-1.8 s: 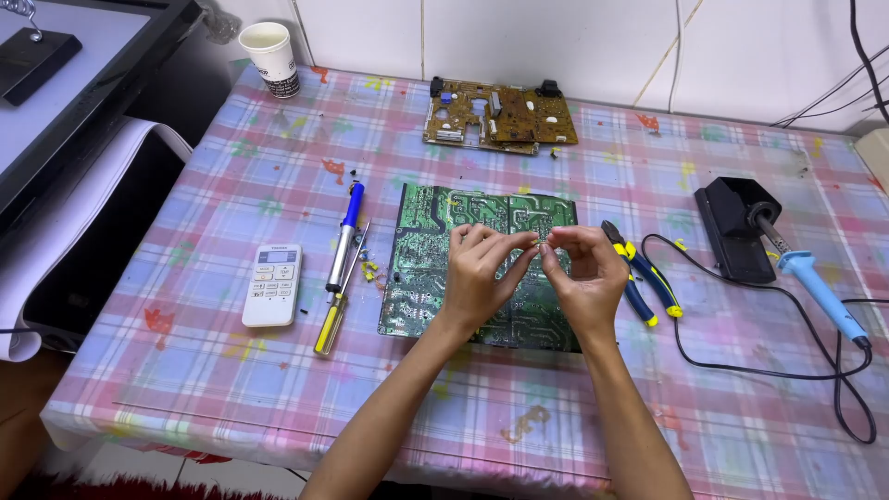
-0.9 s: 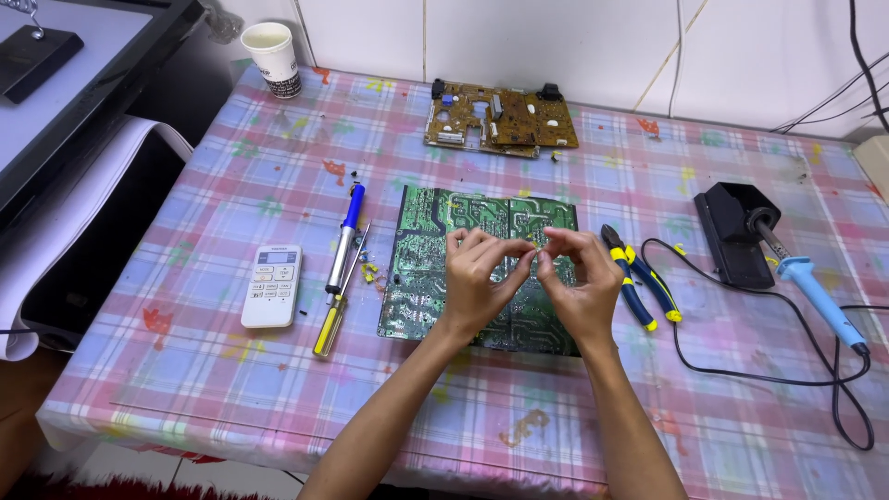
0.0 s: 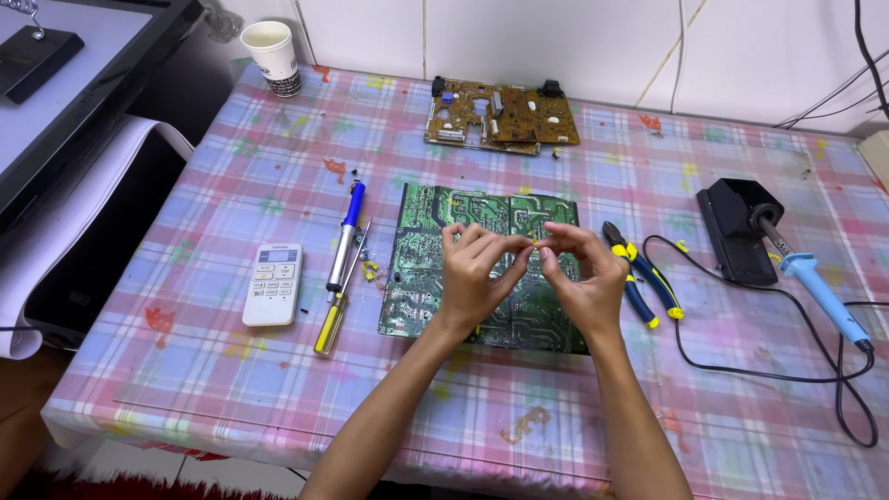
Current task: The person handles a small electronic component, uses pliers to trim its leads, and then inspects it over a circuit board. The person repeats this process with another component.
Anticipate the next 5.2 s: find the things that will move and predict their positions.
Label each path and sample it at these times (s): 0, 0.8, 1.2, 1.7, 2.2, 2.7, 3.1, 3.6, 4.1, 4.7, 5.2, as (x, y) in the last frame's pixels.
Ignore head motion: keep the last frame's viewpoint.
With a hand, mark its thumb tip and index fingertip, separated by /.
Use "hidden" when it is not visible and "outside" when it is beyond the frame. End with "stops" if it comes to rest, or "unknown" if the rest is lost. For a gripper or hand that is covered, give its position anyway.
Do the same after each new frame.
right hand: (541, 247)/(546, 223) (547, 249)/(551, 223) (538, 249)/(553, 218) (535, 250)/(552, 221) (537, 251)/(551, 224) (540, 247)/(554, 220) (538, 247)/(540, 235) (541, 241)/(545, 231) (544, 245)/(543, 234) (557, 239)/(547, 231) (549, 246)/(547, 237)

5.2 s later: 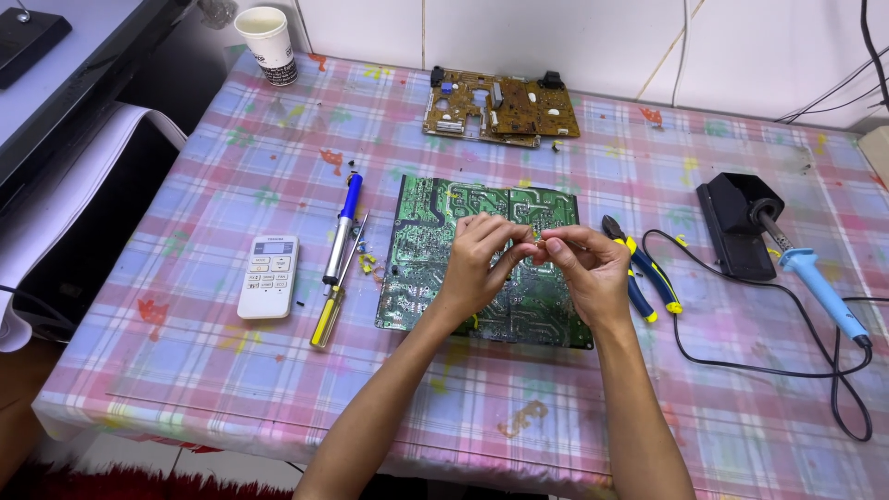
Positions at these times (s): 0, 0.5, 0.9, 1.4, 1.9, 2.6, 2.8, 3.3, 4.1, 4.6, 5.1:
left hand: (535, 244)/(534, 240) (539, 247)/(536, 244) (538, 251)/(537, 250) (536, 243)/(536, 242) (538, 245)/(541, 236) (521, 228)/(522, 227) (523, 230)/(524, 231) (525, 230)/(524, 234) (530, 237)/(526, 239) (534, 249)/(532, 248) (522, 235)/(523, 233)
right hand: (549, 240)/(547, 230) (542, 243)/(545, 234) (553, 245)/(543, 238) (549, 244)/(540, 239) (551, 235)/(537, 230) (538, 236)/(530, 229) (538, 238)/(533, 236) (538, 231)/(535, 237) (543, 234)/(535, 234) (572, 223)/(542, 215) (549, 227)/(545, 228)

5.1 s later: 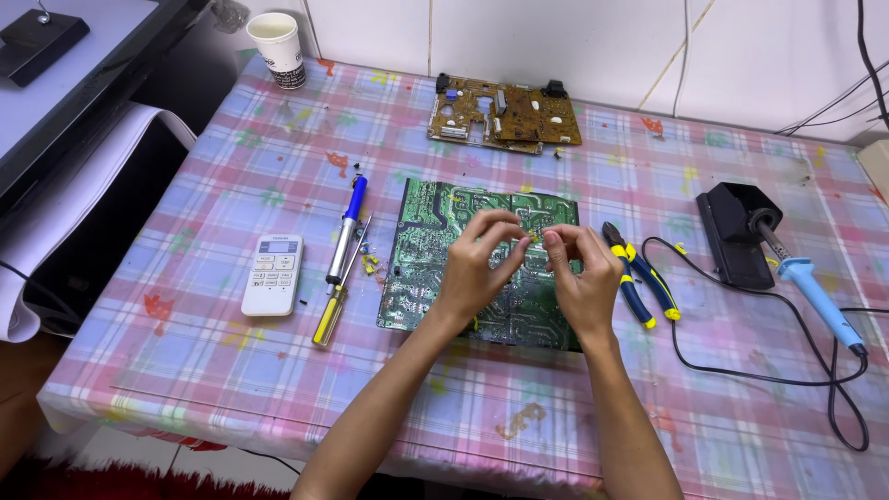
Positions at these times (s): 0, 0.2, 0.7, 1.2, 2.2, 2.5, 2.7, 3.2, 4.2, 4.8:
blue and yellow cutting pliers: (631, 264) (631, 264) (631, 264) (631, 264) (631, 264) (623, 262) (633, 260) (653, 227) (597, 231) (662, 230)
small yellow electronic component: hidden hidden hidden hidden (521, 232) (515, 228) (518, 229) (516, 229) (543, 249) (526, 234)
left hand: (524, 238)/(525, 236) (516, 231)/(513, 228) (486, 222)/(480, 196) (413, 217)/(417, 202) (512, 234)/(522, 224) (510, 234)/(514, 224) (520, 236)/(517, 224) (518, 234)/(523, 220) (545, 253)/(543, 240) (527, 241)/(529, 226)
right hand: (550, 231)/(546, 232) (557, 229)/(551, 230) (545, 233)/(543, 237) (508, 276)/(508, 267) (567, 230)/(565, 222) (612, 275)/(636, 275) (626, 264)/(639, 270) (646, 229)/(626, 246) (604, 245)/(593, 256) (622, 233)/(635, 236)

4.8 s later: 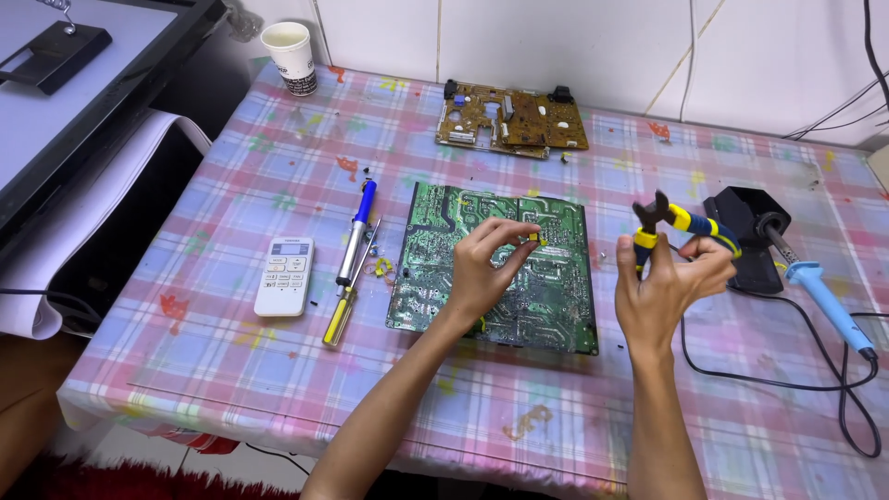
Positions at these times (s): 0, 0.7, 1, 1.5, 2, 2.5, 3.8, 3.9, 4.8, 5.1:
blue and yellow cutting pliers: (668, 233) (655, 239) (664, 244) (667, 232) (568, 261) (560, 277) (555, 272) (554, 270) (541, 270) (534, 276)
small yellow electronic component: (533, 237) (552, 411) (548, 403) (534, 242) (511, 220) (510, 226) (507, 220) (509, 221) (499, 209) (506, 211)
left hand: (535, 244)/(536, 230) (545, 419)/(569, 414) (545, 413)/(562, 405) (534, 253)/(538, 235) (515, 226)/(509, 210) (516, 231)/(508, 217) (502, 218)/(503, 220) (505, 217)/(506, 220) (497, 217)/(497, 205) (506, 223)/(507, 211)
right hand: (629, 236)/(641, 239) (652, 230)/(635, 237) (691, 233)/(654, 241) (668, 237)/(646, 217) (594, 304)/(553, 274) (627, 308)/(548, 295) (651, 297)/(533, 276) (653, 294)/(532, 270) (569, 341)/(519, 269) (564, 356)/(513, 286)

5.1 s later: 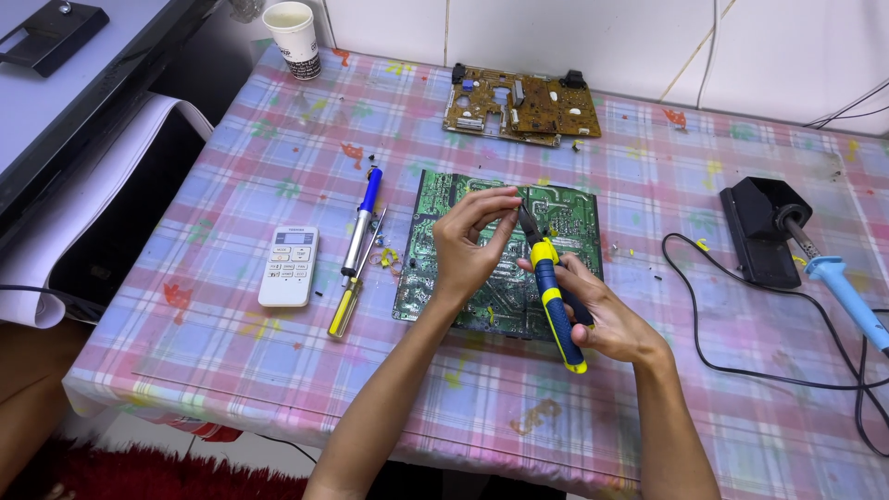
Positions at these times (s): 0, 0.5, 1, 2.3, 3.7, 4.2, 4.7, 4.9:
right hand: (577, 351)/(523, 278) (593, 349)/(524, 278) (612, 315)/(532, 262) (634, 306)/(534, 259) (672, 300)/(542, 266) (655, 292)/(542, 268) (635, 299)/(541, 273) (642, 305)/(540, 276)

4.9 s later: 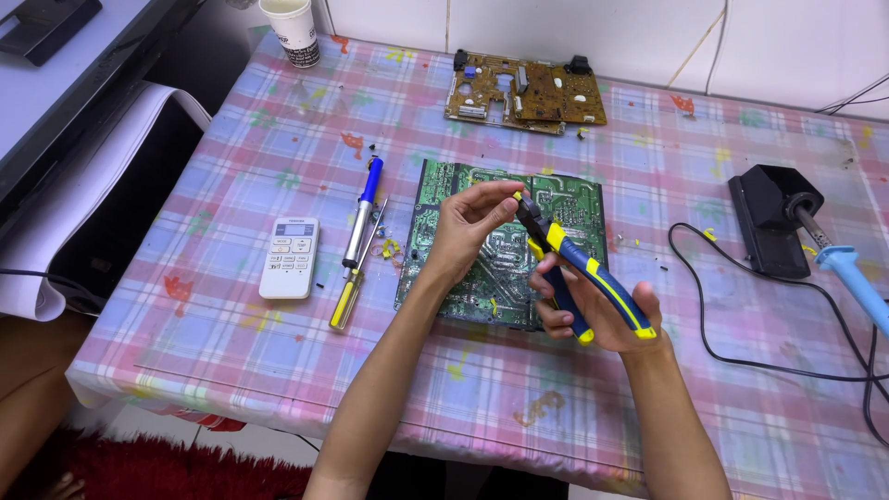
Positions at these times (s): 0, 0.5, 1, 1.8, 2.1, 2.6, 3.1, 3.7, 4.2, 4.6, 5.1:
blue and yellow cutting pliers: (557, 251) (559, 250) (569, 244) (558, 235) (558, 240) (602, 228) (614, 237) (610, 250) (619, 254) (607, 260) (612, 257)
small yellow electronic component: (517, 196) (517, 193) (538, 178) (524, 172) (518, 181) (556, 183) (555, 211) (552, 227) stops
left hand: (522, 201)/(522, 180) (520, 198)/(520, 180) (532, 200)/(535, 180) (572, 244)/(563, 230) (573, 245)/(566, 230) (543, 227)/(505, 183) (529, 221)/(551, 185) (546, 228)/(559, 222) (536, 220)/(540, 220) (551, 239)/(559, 226) (547, 231)/(552, 216)
right hand: (647, 296)/(542, 267) (629, 298)/(547, 269) (622, 301)/(566, 235) (552, 282)/(560, 212) (568, 277)/(566, 217) (610, 261)/(609, 212) (626, 271)/(628, 223) (624, 281)/(626, 238) (631, 286)/(633, 248) (627, 290)/(634, 255) (628, 285)/(634, 269)

